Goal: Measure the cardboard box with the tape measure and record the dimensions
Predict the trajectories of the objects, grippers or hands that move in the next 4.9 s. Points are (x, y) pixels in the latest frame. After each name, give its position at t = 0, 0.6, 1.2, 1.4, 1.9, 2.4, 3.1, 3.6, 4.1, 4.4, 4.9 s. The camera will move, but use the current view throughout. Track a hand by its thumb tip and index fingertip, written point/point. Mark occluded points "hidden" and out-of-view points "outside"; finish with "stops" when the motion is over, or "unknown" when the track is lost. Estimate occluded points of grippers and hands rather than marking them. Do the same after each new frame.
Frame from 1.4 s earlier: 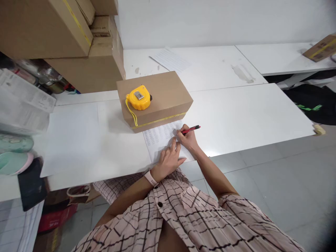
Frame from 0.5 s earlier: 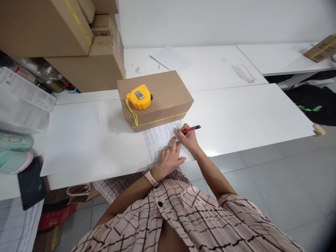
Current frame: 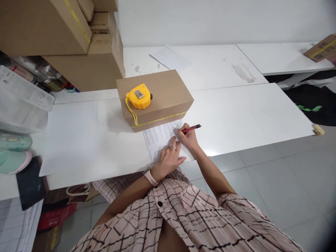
yellow tape measure: (140, 97) (140, 97) (140, 97) (140, 97) (141, 100) (136, 108) (102, 97) (134, 137) (170, 136) (172, 139) (121, 139)
red and black pen: (190, 129) (191, 129) (199, 131) (199, 135) (181, 134) stops
left hand: (184, 158)/(178, 143) (184, 158)/(179, 143) (184, 158)/(179, 143) (181, 162)/(178, 149) (149, 107)/(136, 88) (129, 108)/(124, 94) (91, 92)/(92, 92) (130, 147)/(129, 125) (176, 135)/(174, 130) (179, 137)/(175, 130) (124, 145)/(114, 131)
right hand: (178, 131)/(183, 134) (179, 130)/(184, 133) (186, 127)/(188, 130) (195, 134)/(193, 127) (206, 125)/(203, 119) (168, 98)/(165, 97) (179, 87)/(180, 88) (191, 65)/(190, 74) (149, 70)/(152, 78) (146, 76)/(155, 80) (199, 89)/(190, 84)

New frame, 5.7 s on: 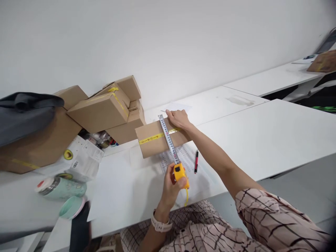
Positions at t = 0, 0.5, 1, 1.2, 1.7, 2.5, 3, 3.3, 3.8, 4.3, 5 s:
yellow tape measure: (180, 175) (185, 175) (184, 179) (178, 189) (190, 211) (164, 146) (168, 141) stops
cardboard box with yellow tape: (162, 136) (161, 136) (161, 136) (161, 143) (171, 140) stops
red and black pen: (196, 162) (196, 162) (196, 162) (196, 162) (197, 164) (198, 166) (199, 159) (202, 159) (217, 160) (203, 158) (213, 160)
left hand: (186, 178)/(179, 166) (192, 178)/(183, 167) (191, 184)/(180, 169) (186, 196)/(173, 179) (199, 228)/(188, 195) (171, 154)/(169, 143) (179, 150)/(172, 136) (197, 180)/(199, 173) (199, 184)/(195, 168) (221, 196)/(207, 173) (217, 197)/(206, 173)
right hand: (166, 111)/(169, 120) (162, 116)/(169, 120) (163, 113)/(170, 118) (166, 120)/(172, 124) (198, 136)/(191, 133) (193, 166)/(196, 166) (199, 163)/(198, 160) (204, 165)/(202, 162) (222, 163)/(215, 160) (210, 153)/(203, 159) (200, 160)/(203, 161)

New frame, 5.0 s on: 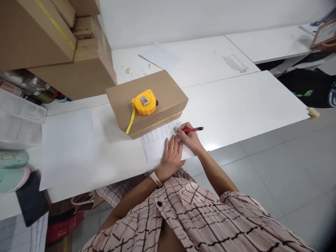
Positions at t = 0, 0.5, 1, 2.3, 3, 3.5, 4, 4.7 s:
yellow tape measure: (145, 103) (145, 103) (145, 103) (145, 103) (145, 103) (145, 103) (145, 103) (156, 115)
red and black pen: (192, 130) (192, 129) (189, 129) (191, 128) (190, 128) (190, 128) (191, 131) (181, 132)
right hand: (178, 129)/(181, 130) (180, 128)/(182, 131) (177, 129)/(181, 133) (179, 128)/(182, 132) (179, 128)/(182, 132) (179, 128)/(183, 132) (187, 126)/(184, 123) (197, 120)/(192, 113)

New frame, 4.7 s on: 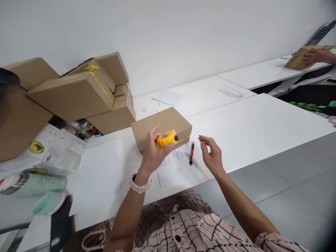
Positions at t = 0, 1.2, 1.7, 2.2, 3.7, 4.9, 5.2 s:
yellow tape measure: (167, 139) (123, 141) (135, 154) (184, 163) (123, 143) (188, 177) (187, 178)
cardboard box with yellow tape: (162, 130) (162, 130) (162, 130) (162, 130) (161, 129) (154, 129) (153, 129)
left hand: (172, 142)/(159, 126) (121, 138)/(118, 135) (137, 157)/(133, 145) (185, 157)/(183, 155) (121, 142)/(121, 136) (198, 182)/(188, 170) (196, 183)/(187, 171)
right hand: (203, 141)/(198, 135) (175, 115)/(178, 118) (175, 99)/(179, 104) (151, 113)/(157, 116) (167, 103)/(172, 111) (156, 105)/(163, 108) (156, 102)/(163, 108)

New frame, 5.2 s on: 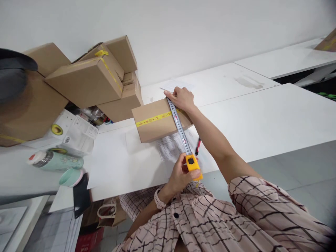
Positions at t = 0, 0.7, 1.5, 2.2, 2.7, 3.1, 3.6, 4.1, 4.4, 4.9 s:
yellow tape measure: (193, 167) (146, 155) (169, 187) (152, 117) stops
cardboard box with yellow tape: (161, 119) (167, 119) stops
red and black pen: (198, 146) (198, 146) (198, 146) (200, 145) (209, 149) (178, 152) (181, 151) (181, 152) stops
left hand: (202, 172)/(194, 160) (151, 158)/(143, 149) (175, 197)/(171, 170) (159, 124)/(151, 109) (174, 177)/(170, 164) (182, 177)/(174, 161) (181, 174)/(174, 163) (177, 172)/(173, 162) stops
right hand: (165, 90)/(172, 97) (194, 111)/(190, 105) (210, 138)/(201, 135) (195, 142)/(201, 138) (204, 151)/(204, 145) (176, 149)/(169, 148) (171, 151)/(173, 156) (171, 151)/(173, 151) (169, 153)/(172, 154) (171, 151)/(170, 152)

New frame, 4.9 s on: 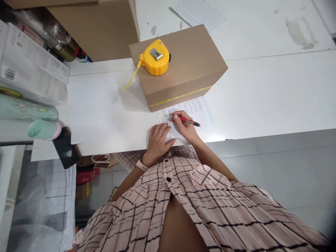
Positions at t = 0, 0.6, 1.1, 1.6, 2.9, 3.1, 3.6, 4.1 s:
right hand: (175, 116)/(172, 116) (177, 116)/(181, 119) stops

